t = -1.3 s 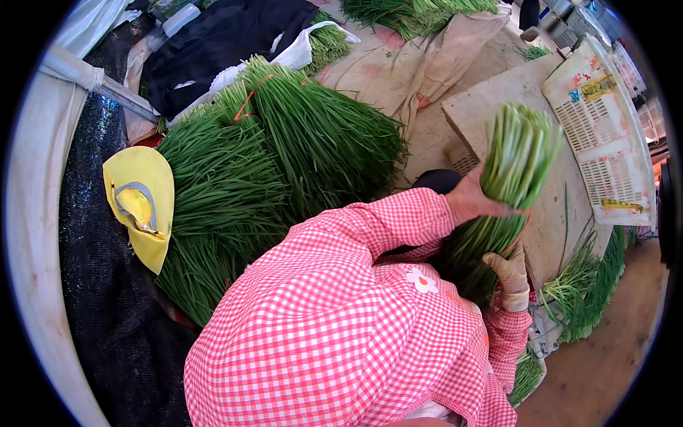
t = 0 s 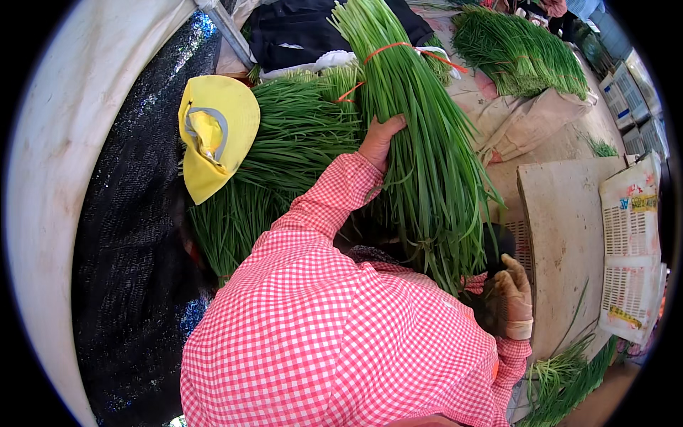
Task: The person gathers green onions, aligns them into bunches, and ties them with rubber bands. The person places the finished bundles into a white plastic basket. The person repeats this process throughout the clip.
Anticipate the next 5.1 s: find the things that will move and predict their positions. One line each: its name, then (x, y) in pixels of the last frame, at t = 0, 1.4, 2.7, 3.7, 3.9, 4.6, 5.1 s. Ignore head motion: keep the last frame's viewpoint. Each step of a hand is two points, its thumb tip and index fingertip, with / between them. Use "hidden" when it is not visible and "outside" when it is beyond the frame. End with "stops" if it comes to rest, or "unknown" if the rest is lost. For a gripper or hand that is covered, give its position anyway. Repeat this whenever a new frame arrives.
large chive bundle tied with red string: (418, 139) (276, 204) (277, 195) hidden hidden hidden hidden
yellow sun hat: (217, 130) (217, 130) (219, 100) (536, 370) (525, 421) hidden hidden
left hand: (406, 119)/(412, 109) (225, 196)/(225, 202) (199, 119)/(196, 122) (555, 294)/(559, 309) (546, 316)/(566, 330) (512, 260)/(530, 279) (512, 258)/(523, 272)
right hand: (504, 275)/(507, 257) (482, 319)/(481, 316) (469, 314)/(468, 312) (528, 391)/(527, 373) outside/(518, 417) unknown

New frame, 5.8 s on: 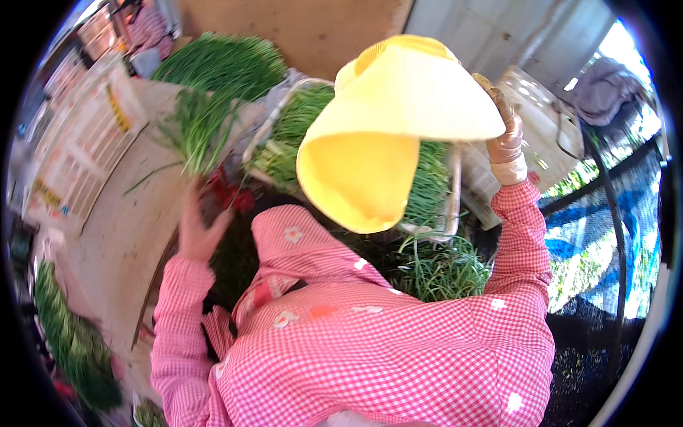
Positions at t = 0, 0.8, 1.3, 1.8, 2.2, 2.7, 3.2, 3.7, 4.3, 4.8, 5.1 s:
yellow sun hat: (390, 123) (314, 145) (532, 97) (538, 108) (530, 115) stops
red plastic string: hidden hidden hidden hidden hidden hidden (177, 291) (180, 292) (132, 221) (136, 231) (136, 226)
left hand: (229, 216)/(203, 176) (266, 181)/(283, 156) (241, 192)/(244, 177) (201, 253)/(199, 250) (195, 273)/(195, 271) (139, 351)/(133, 347) (157, 340)/(148, 334) stops
right hand: (484, 105)/(482, 81) (313, 203)/(315, 158) (563, 119)/(565, 111) (569, 140)/(572, 130) (324, 157)/(318, 160) (244, 236)/(250, 233) (201, 281)/(199, 274) (182, 287)/(181, 277) (135, 240)/(136, 249) (125, 264)/(127, 267) (171, 273)/(175, 279)

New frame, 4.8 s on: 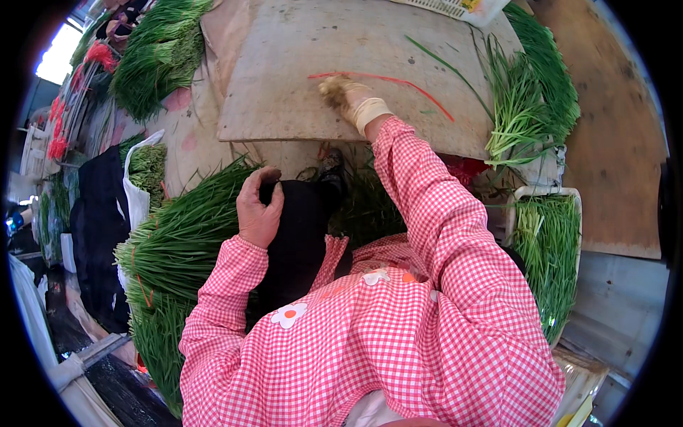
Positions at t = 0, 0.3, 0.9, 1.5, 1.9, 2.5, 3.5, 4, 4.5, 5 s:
small loose bunch of chives: (516, 107) (516, 107) (519, 114) (525, 132) (493, 137) (489, 159) (487, 164) (490, 151) (485, 150) (502, 158)
left hand: (278, 185)/(276, 172) (275, 184)/(273, 171) (506, 138)/(487, 124) (504, 173)/(498, 170) (474, 182)/(474, 185) (461, 204)/(463, 211) (468, 205)/(464, 213) (475, 203)/(470, 206) (465, 190)/(465, 204) (484, 219)/(485, 205)
right hand: (332, 79)/(328, 82) (381, 172)/(372, 175) (495, 153)/(479, 162) (482, 189)/(485, 185) (489, 232)/(487, 227) (482, 226)/(482, 224) (464, 240)/(461, 244) (453, 257)/(459, 257) (525, 313)/(511, 320) (494, 259)/(500, 241)

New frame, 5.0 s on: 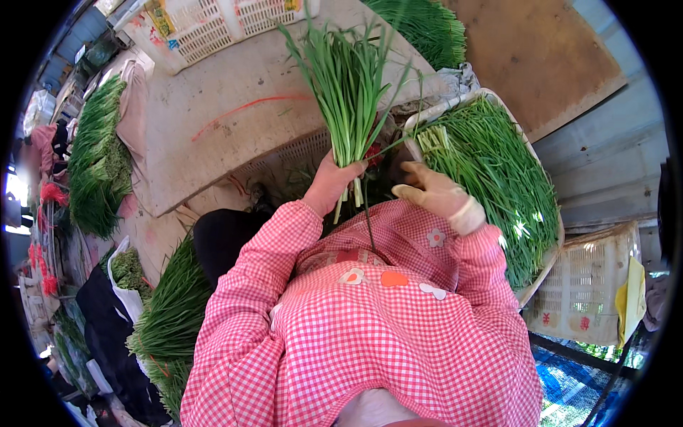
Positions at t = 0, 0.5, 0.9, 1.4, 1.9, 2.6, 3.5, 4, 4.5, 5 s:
small loose bunch of chives: (349, 107) (371, 109) (334, 117) (280, 127) (306, 139) (300, 140) (300, 138) (356, 137) (354, 80) (278, 41)
left hand: (366, 164)/(363, 153) (359, 200)/(338, 155) (315, 175)/(340, 162) (294, 163)/(310, 145) (302, 177)/(316, 177) (309, 189)/(321, 188) (300, 191)/(310, 178) (331, 212)/(312, 172) (335, 193)/(307, 142) (278, 99)/(243, 65)
right hand: (398, 191)/(405, 174) (347, 152)/(341, 150) (345, 183)/(323, 185) (305, 197)/(301, 198) (325, 184)/(312, 195) (311, 182)/(317, 178) (434, 106)/(441, 110) (321, 183)/(321, 172) (318, 129)/(322, 111) (232, 93)/(236, 77)

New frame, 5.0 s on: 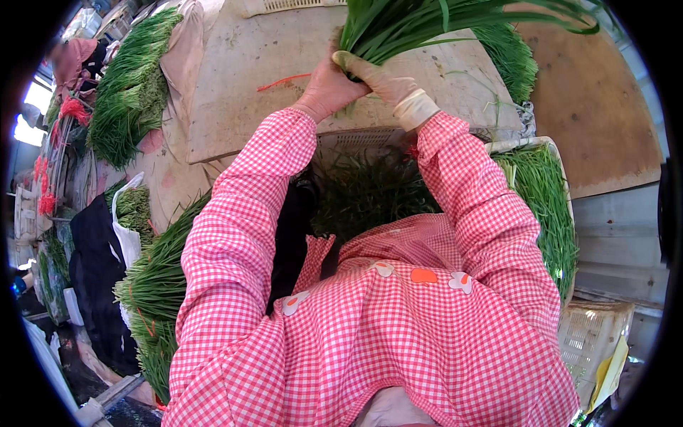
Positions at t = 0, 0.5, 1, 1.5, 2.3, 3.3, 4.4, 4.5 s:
small loose bunch of chives: (406, 21) (236, 66) (248, 119) (258, 93) (262, 91) (337, 38) (306, 68) (306, 68)
left hand: (380, 79)/(349, 28) (288, 78)/(292, 68) (245, 107)/(263, 89) (282, 113)/(298, 101) (294, 110)/(303, 95) (326, 48)/(334, 51) (251, 116)/(239, 98) (251, 117)/(240, 99)
right hand: (342, 54)/(345, 38) (330, 140)/(331, 123) (385, 144)/(373, 147) (357, 174)/(348, 181) (378, 152)/(363, 153) (334, 118)/(337, 123) (330, 9)/(338, 13) (332, 2)/(338, 5)

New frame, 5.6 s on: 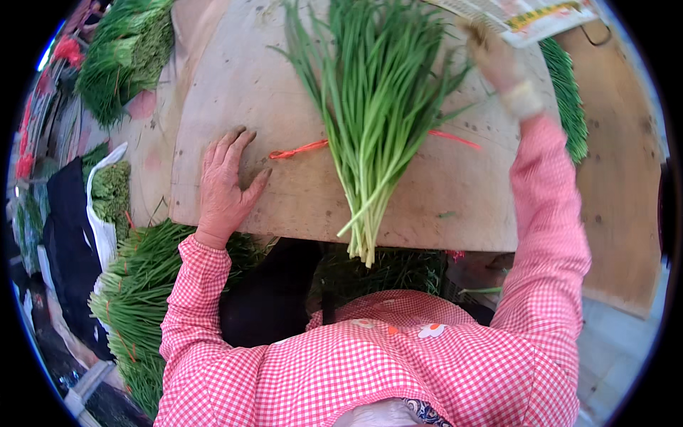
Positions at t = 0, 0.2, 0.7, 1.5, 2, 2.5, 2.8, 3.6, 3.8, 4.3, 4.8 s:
red plastic string: (322, 143) (322, 143) (319, 145) (317, 189) stops
thick handful of chives: hidden hidden hidden hidden hidden hidden (514, 402) (510, 337) (523, 347) (531, 378) (537, 375)
left hand: (261, 172)/(253, 133) (269, 171)/(266, 140) (264, 151)/(259, 144) (396, 244)/(407, 233) (415, 281)/(431, 268) (415, 286)/(428, 277) (416, 290)/(434, 283) (483, 326)/(480, 307) (506, 338)/(501, 304) (525, 356)/(533, 320) (531, 358)/(537, 323)
right hand: (468, 39)/(461, 24) (469, 131)/(471, 118) (445, 165)/(452, 159) (332, 389)/(336, 389) (298, 425)/(297, 425) (308, 422)/(306, 422) outside/(356, 423) (494, 330)/(515, 320) (503, 345)/(521, 335) (499, 378)/(523, 366) (499, 392)/(547, 382)

